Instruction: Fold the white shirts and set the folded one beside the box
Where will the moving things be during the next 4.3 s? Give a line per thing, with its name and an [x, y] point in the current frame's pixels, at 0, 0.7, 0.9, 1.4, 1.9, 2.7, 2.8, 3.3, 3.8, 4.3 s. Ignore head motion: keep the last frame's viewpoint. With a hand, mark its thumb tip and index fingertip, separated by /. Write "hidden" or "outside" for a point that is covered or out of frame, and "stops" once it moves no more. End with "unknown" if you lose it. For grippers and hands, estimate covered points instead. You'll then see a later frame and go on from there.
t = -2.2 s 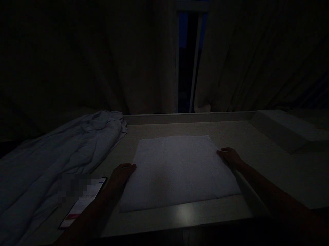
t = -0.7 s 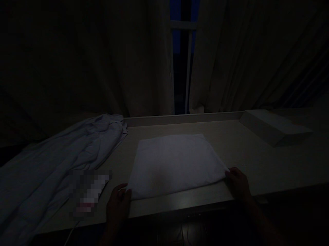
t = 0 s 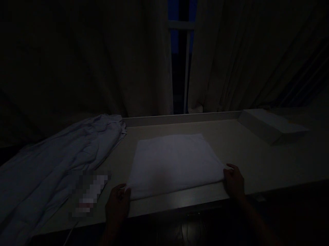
left hand: [130, 188]/[125, 185] [130, 187]/[125, 185] [129, 187]/[126, 186] [130, 187]/[126, 186] [131, 188]/[127, 186] [130, 187]/[127, 186] [130, 187]/[127, 186] [131, 187]/[127, 185] [132, 183]/[127, 184] [133, 173]/[132, 177]
right hand: [226, 169]/[228, 166] [224, 169]/[224, 170] [225, 169]/[225, 170] [227, 168]/[228, 167] [225, 168]/[226, 167] [225, 169]/[226, 167] [226, 170]/[227, 166] [224, 171]/[226, 166] [221, 163]/[222, 166] [217, 160]/[219, 164]

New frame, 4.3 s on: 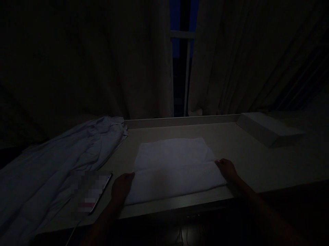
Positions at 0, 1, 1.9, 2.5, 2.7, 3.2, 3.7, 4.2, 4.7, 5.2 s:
left hand: [134, 174]/[133, 177] [177, 207]/[175, 188] [179, 214]/[179, 193] [174, 199]/[176, 184] [159, 178]/[159, 167] [143, 167]/[136, 165] [137, 168]/[135, 172] [137, 168]/[135, 170] stops
right hand: [216, 161]/[218, 166] [204, 195]/[206, 180] [173, 201]/[169, 185] [195, 171]/[194, 160] stops

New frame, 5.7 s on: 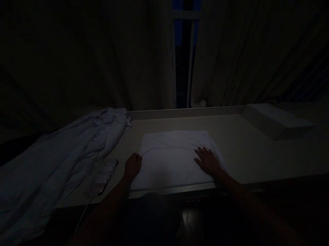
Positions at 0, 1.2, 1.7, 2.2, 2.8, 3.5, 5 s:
left hand: [140, 157]/[140, 158] [139, 158]/[138, 156] [149, 148]/[145, 152] [146, 148]/[144, 150] [148, 144]/[145, 144] [158, 152]/[152, 144] [152, 154]/[149, 146]
right hand: [196, 159]/[196, 151] [196, 161]/[196, 152] [200, 162]/[199, 152] [200, 161]/[199, 151] [200, 160]/[198, 150] [200, 160]/[198, 150] [211, 137]/[212, 138]

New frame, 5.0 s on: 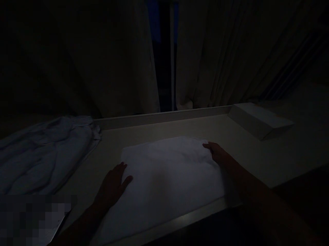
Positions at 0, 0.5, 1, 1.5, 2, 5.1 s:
left hand: [130, 178]/[127, 165] [130, 178]/[127, 166] [130, 179]/[127, 166] [160, 156]/[160, 148] [160, 152]/[155, 143] unknown

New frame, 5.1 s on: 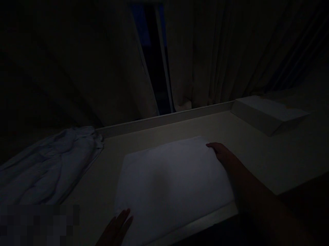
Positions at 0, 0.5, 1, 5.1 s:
right hand: [207, 144]/[207, 147] [207, 146]/[209, 144] [212, 173]/[213, 161] [204, 145]/[206, 140]

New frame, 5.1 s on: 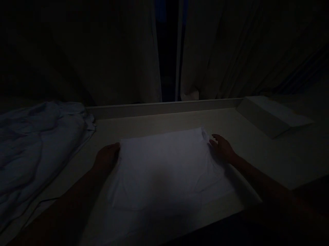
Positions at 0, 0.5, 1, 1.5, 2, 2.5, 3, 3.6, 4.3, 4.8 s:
partly folded white shirt: [164, 176] [168, 178] [171, 177] [170, 175] [171, 175] [170, 176] [171, 175] [172, 176] [173, 179] [167, 174]
right hand: [211, 140]/[212, 135] [222, 180]/[221, 170] [208, 197]/[199, 192] [203, 196]/[198, 194] [202, 188]/[198, 189] [209, 188]/[206, 188] [201, 190]/[199, 183] [207, 185]/[208, 186] [218, 185]/[214, 172] [224, 162]/[225, 159]

